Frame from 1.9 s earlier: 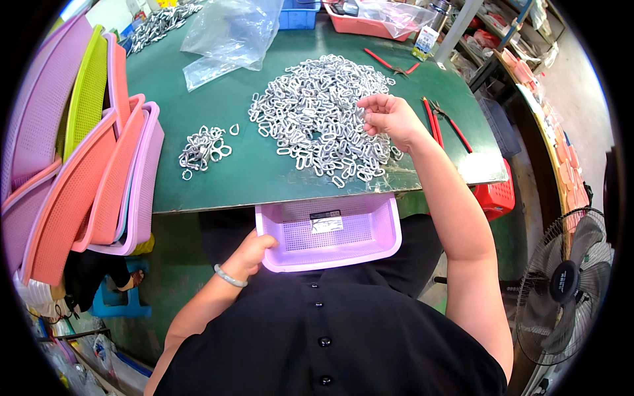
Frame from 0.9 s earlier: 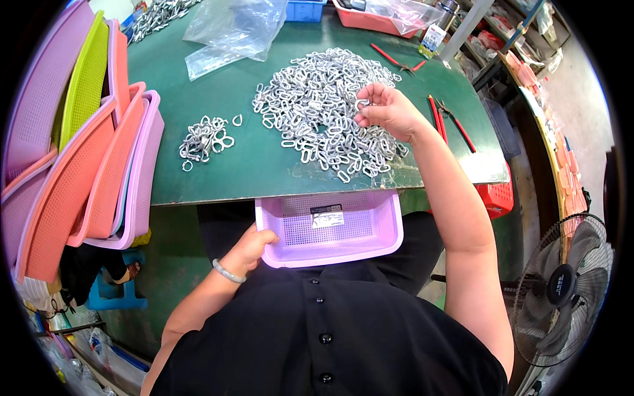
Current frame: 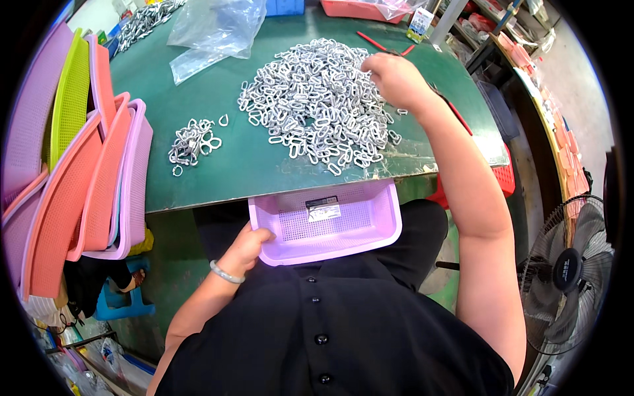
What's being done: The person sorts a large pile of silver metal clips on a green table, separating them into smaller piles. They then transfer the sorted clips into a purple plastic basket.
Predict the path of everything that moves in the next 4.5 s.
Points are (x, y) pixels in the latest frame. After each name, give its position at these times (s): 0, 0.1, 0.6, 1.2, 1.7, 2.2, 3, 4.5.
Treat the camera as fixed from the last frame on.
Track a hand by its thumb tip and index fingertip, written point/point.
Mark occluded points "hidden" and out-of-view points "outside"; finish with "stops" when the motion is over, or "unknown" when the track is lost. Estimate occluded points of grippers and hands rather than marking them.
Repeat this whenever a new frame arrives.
right hand: (373, 75)/(367, 70) (378, 83)/(369, 80) (361, 122)/(345, 106) (362, 96)/(357, 86) (352, 107)/(339, 95) (344, 84)/(336, 75) (276, 113)/(259, 101) (327, 149)/(308, 126)

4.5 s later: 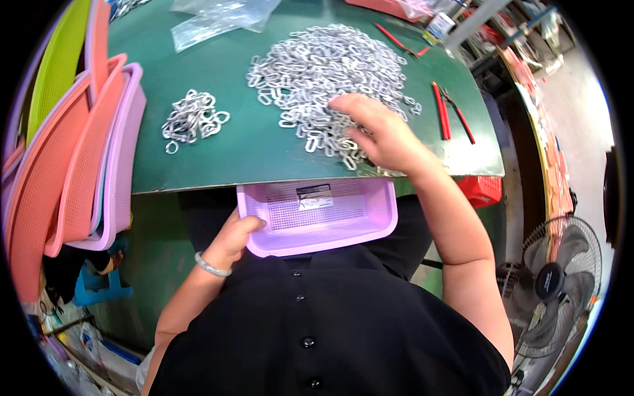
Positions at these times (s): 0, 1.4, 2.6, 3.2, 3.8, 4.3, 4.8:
round silver ring clip: hidden (323, 113) (211, 148) stops
right hand: (350, 140)/(335, 113) (326, 121)/(312, 101) unknown

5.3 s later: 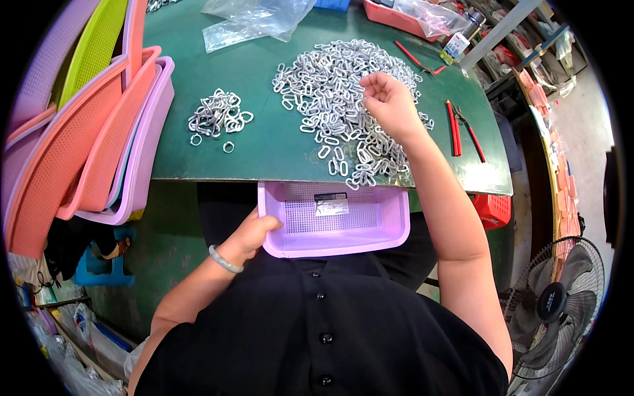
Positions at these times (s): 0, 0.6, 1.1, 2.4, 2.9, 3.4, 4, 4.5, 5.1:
tangled bunch of silver clips: hidden hidden (375, 99) (330, 215) (302, 217) (297, 216) stops
left hand: (279, 224)/(290, 207) (279, 223)/(289, 205) (279, 224)/(289, 207) (280, 216)/(286, 193) (290, 224)/(292, 214) (289, 222)/(289, 216) stops
right hand: (367, 102)/(360, 86) (369, 95)/(354, 82) (377, 95)/(371, 76) (338, 209)/(334, 192) (309, 208)/(306, 194) (299, 226)/(296, 195) (301, 227)/(296, 207) stops

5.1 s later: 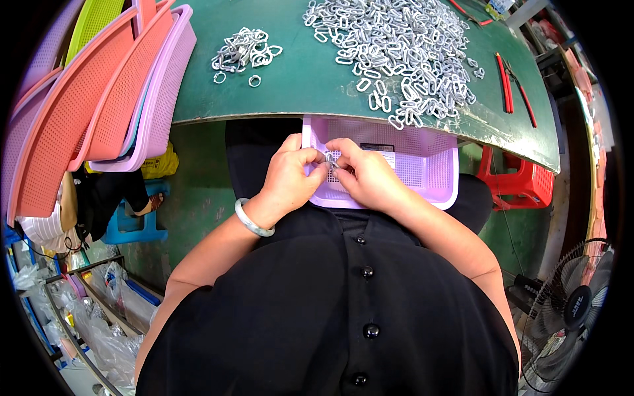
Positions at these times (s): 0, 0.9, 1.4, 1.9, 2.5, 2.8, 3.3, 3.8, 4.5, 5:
tangled bunch of silver clips: (330, 160) (331, 165) (331, 167) (329, 165) (331, 166) (331, 163) (338, 161) (334, 154) (336, 153) (340, 153)
right hand: (339, 172)/(332, 147) (341, 167)/(334, 153) (343, 162)/(333, 157) (338, 171)/(323, 159) (342, 165)/(335, 152) (343, 162)/(333, 152) (349, 158)/(336, 149) (347, 157)/(331, 149) (349, 158)/(332, 145) (347, 155)/(334, 144)

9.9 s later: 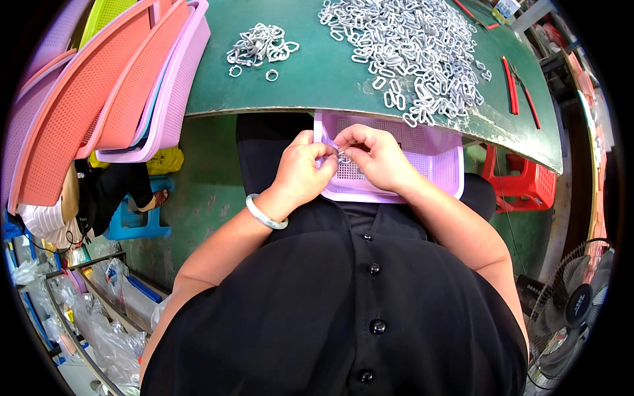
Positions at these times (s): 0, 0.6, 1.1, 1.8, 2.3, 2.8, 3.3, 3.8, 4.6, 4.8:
tangled bunch of silver clips: (341, 154) (342, 153) (340, 154) (343, 160) (343, 165) (339, 168) (341, 163) (337, 160) (337, 162) (352, 137)
left hand: (332, 160)/(331, 153) (331, 158)/(332, 155) (330, 159)/(329, 156) (332, 159)/(328, 154) (331, 166)/(329, 162) (327, 167)/(326, 165) (325, 173)/(323, 170) (327, 172)/(325, 167) (328, 174)/(328, 170) (329, 178)/(328, 175)
right hand: (348, 150)/(339, 142) (337, 171)/(337, 144) (346, 166)/(339, 141) (353, 163)/(335, 147) (351, 164)/(334, 145) (346, 174)/(336, 163) (348, 168)/(338, 157) (346, 164)/(336, 152) (343, 158)/(342, 144) (355, 138)/(356, 127)

